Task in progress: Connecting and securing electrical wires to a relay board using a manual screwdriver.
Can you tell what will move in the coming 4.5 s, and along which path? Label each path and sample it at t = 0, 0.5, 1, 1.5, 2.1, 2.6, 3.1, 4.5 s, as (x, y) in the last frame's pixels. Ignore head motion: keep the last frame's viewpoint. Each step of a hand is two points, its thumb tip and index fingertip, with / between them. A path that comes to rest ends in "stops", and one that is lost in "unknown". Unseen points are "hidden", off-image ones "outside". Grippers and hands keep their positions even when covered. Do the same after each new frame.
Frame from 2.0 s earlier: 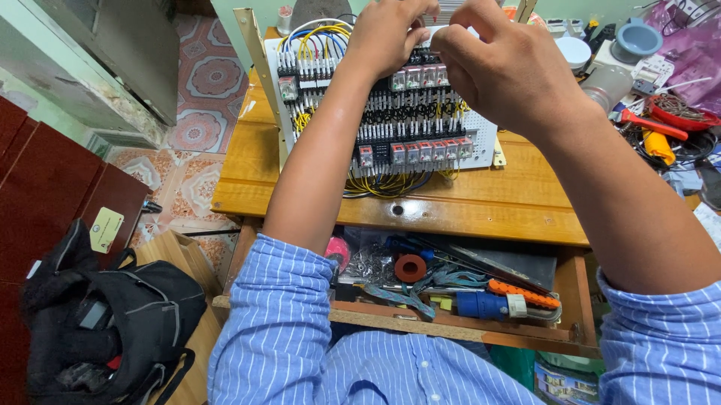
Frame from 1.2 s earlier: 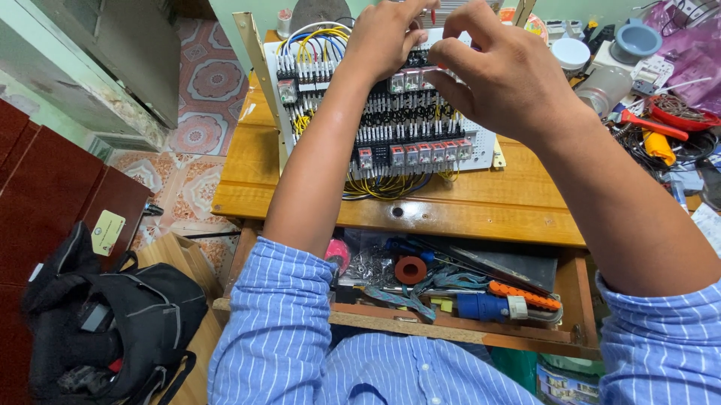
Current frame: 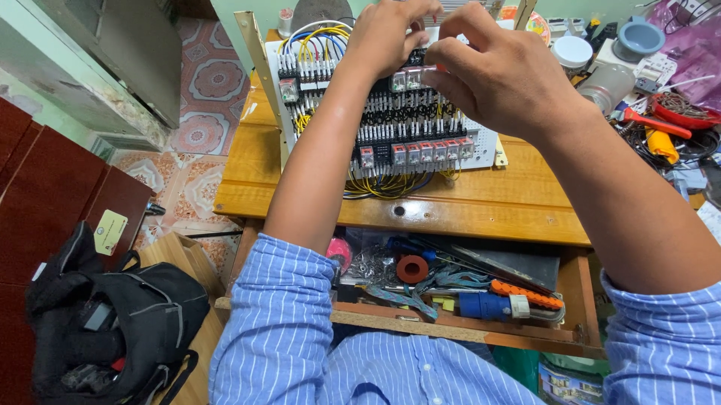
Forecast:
orange and blue screwdriver: (443, 68) (443, 65) (453, 52) (452, 49) (493, 58) (548, 158) (523, 163) (634, 181)
short white jumper wire: hidden hidden hidden hidden (417, 19) (410, 19) (410, 18) (399, 19)
left hand: (426, 36)/(434, 19) (419, 28)/(435, 17) (421, 30)/(438, 15) (424, 30)/(437, 15) outside/(411, 17) (400, 11)/(396, 20) (395, 21)/(396, 22) (454, 276)/(453, 272)
right hand: (430, 72)/(441, 56) (458, 75)/(443, 54) (469, 65)/(462, 24) (464, 57)/(469, 22) (523, 47)/(526, 47) (576, 152)/(563, 160) (548, 153)/(537, 158) (619, 204)/(622, 192)

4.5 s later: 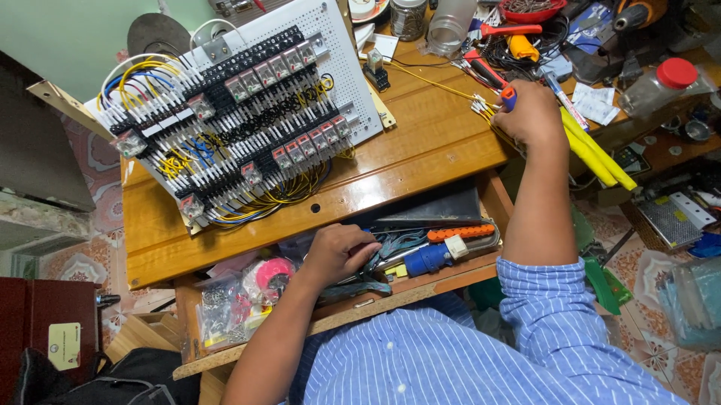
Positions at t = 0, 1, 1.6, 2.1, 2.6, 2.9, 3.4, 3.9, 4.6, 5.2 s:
orange and blue screwdriver: (506, 90) (495, 90) (397, 159) (365, 206) (381, 178) (382, 144) (346, 137) (322, 142) (411, 109) (298, 121)
yellow wire with white ends: hidden hidden hidden (343, 208) (341, 182) (302, 118) (157, 102) (184, 121) (167, 14) hidden
left hand: (379, 246)/(378, 242) (370, 239)/(368, 236) (350, 219)/(346, 205) (341, 210)/(343, 205) (334, 206)/(333, 203) (298, 176)/(304, 175) (230, 119)/(239, 112) (250, 126)/(258, 118) (174, 27)/(174, 31) (184, 43)/(178, 52)
right hand: (503, 116)/(502, 103) (488, 112)/(490, 103) (393, 160)/(387, 156) (359, 213)/(354, 203) (354, 170)/(352, 171) (346, 127)/(349, 97) (292, 130)/(293, 121) (273, 137)/(275, 140) (427, 47)/(420, 43) (352, 134)/(343, 87)

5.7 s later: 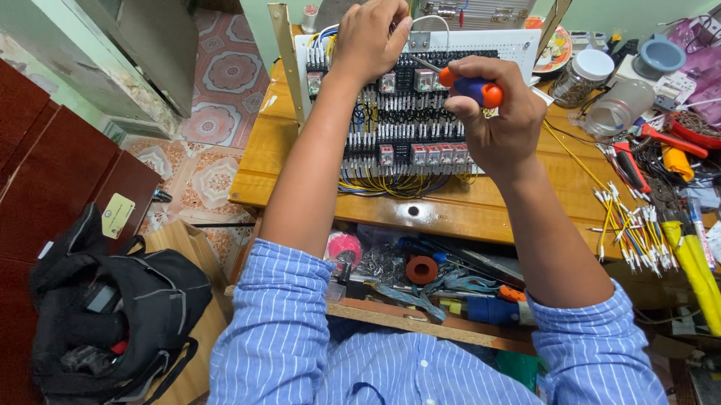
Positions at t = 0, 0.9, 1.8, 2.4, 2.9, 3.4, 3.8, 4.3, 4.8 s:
orange and blue screwdriver: (449, 77) (434, 43) (433, 51) (436, 51) (436, 53) (432, 59) stops
left hand: (408, 20)/(399, 25) (410, 28)/(405, 27) (407, 28)/(403, 30) (408, 33)/(406, 32) (409, 34)/(407, 34) stops
right hand: (453, 103)/(462, 69) (422, 44)/(431, 32) (434, 52)/(428, 33) (437, 51)/(437, 44) (439, 55)/(433, 42) (414, 68)/(437, 50) (416, 76)/(436, 58) (425, 63)/(435, 55) (434, 59)/(434, 56)

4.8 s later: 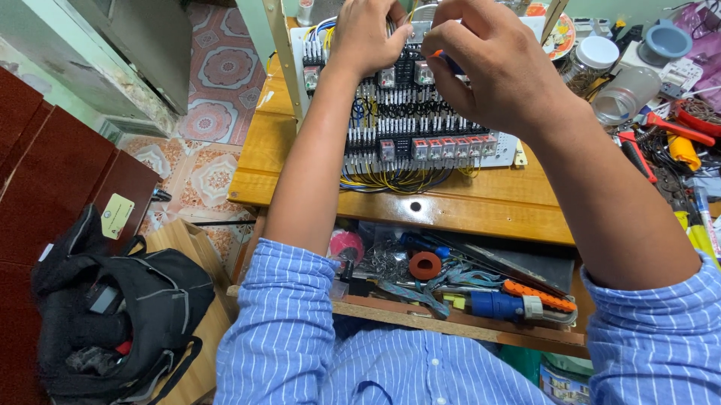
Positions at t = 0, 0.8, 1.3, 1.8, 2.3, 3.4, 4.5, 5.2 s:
orange and blue screwdriver: (437, 54) (436, 54) (434, 54) (433, 53) (424, 50) (427, 45) (434, 46) (422, 56)
left hand: (409, 28)/(395, 27) (408, 27)/(397, 23) (408, 27)/(400, 22) (409, 29)/(399, 22) (403, 25)/(397, 23) (409, 27)/(408, 8) stops
right hand: (435, 50)/(435, 47) (426, 52)/(433, 47) (423, 54)/(433, 49) (418, 57)/(440, 38) (439, 52)/(421, 33) (418, 48)/(433, 34) (413, 47)/(455, 29) (423, 57)/(449, 58)

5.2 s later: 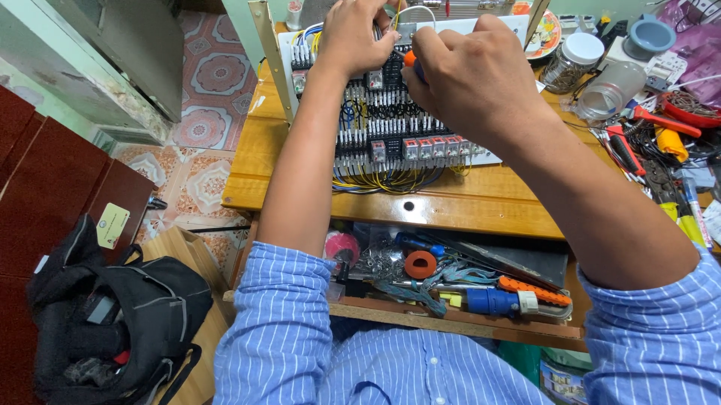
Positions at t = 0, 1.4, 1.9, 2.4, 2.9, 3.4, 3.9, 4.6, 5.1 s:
orange and blue screwdriver: (410, 58) (529, 177) (521, 178) (522, 176) (519, 176) (516, 177) (528, 171) (496, 55) (482, 45)
yellow wire with white ends: (397, 13) hidden (447, 30) (436, 25) (439, 31) (437, 21) hidden hidden hidden
right hand: (411, 59)/(437, 59) (567, 160)/(549, 170) (558, 162)/(546, 171) (559, 162)/(546, 171) (557, 163)/(543, 170) (550, 164)/(540, 172) (570, 161)/(564, 171) (497, 51)/(523, 48) (463, 52)/(510, 40)

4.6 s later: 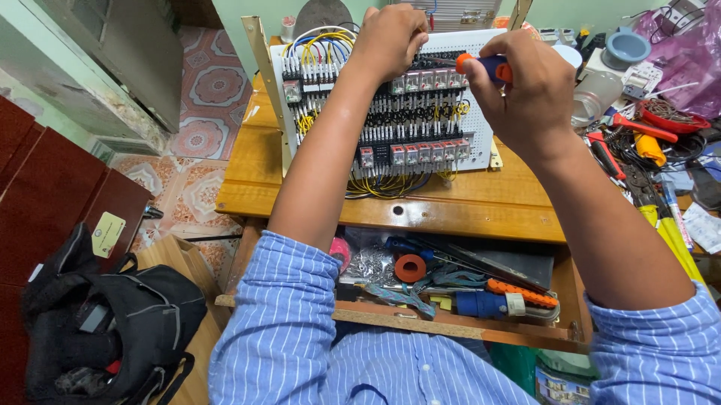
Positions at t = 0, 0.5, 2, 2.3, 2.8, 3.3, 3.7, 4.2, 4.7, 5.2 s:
orange and blue screwdriver: (465, 64) (453, 56) (449, 53) (448, 53) (447, 56) (446, 57) (445, 58) (446, 61) (451, 50) (457, 52)
right hand: (466, 60)/(489, 57) (436, 61)/(478, 50) (444, 58)/(466, 50) (443, 59)/(466, 52) (443, 61)/(464, 54) (441, 60)/(462, 57) (441, 61)/(460, 58) (467, 66)/(454, 56) (446, 47)/(453, 46) (440, 57)/(460, 51)

